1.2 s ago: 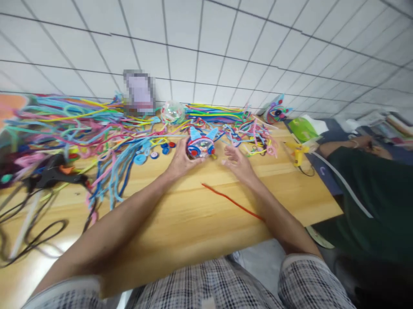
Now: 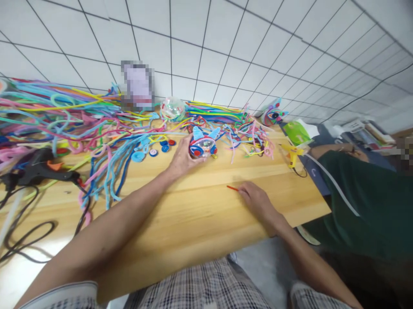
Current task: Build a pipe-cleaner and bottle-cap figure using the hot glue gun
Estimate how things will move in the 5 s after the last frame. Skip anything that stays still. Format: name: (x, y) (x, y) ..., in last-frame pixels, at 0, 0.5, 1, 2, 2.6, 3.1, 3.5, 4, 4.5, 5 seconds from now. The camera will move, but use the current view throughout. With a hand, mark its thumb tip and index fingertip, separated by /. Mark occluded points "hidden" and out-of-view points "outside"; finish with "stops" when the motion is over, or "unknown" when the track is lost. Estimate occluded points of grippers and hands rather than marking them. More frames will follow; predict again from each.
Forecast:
red pipe cleaner: (248, 195) (228, 176) stops
yellow hot glue gun: (294, 153) (294, 153) (280, 151) (244, 148) (240, 153) stops
right hand: (238, 189)/(236, 193) (280, 165)/(281, 165) unknown

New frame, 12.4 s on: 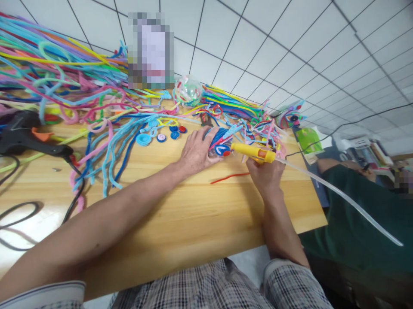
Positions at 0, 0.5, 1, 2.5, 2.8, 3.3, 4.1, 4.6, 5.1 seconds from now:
right hand: (252, 158)/(252, 150) (252, 158)/(252, 151) (251, 159)/(251, 152) (253, 159)/(252, 151) (252, 160)/(252, 152) (253, 160)/(252, 153) (253, 160)/(252, 158) (253, 160)/(251, 158) (252, 159)/(252, 161)

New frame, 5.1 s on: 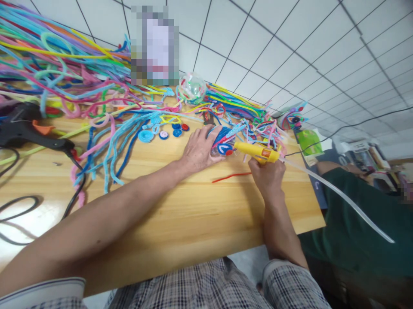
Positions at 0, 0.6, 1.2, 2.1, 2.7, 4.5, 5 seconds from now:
yellow hot glue gun: (260, 153) (260, 152) (260, 152) (259, 152) (259, 152) (324, 147) (310, 169)
right hand: (254, 159)/(254, 161) (254, 159)/(254, 162) (254, 159)/(254, 162) (254, 159)/(255, 164) (254, 158)/(253, 158) (302, 151)/(301, 151) (300, 170)/(304, 170)

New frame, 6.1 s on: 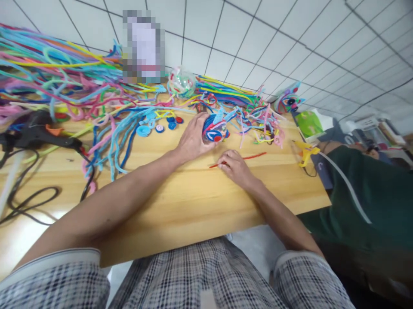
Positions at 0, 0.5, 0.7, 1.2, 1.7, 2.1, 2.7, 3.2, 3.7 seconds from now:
red pipe cleaner: (237, 160) (235, 124) (232, 124) (230, 127) (228, 127) stops
left hand: (217, 144)/(211, 116) (215, 145)/(216, 117) (215, 145)/(215, 117) (219, 149)/(216, 118) (213, 133)/(217, 119) stops
right hand: (218, 163)/(217, 166) (230, 126)/(228, 128) (226, 128)/(225, 130) (224, 129)/(222, 132) stops

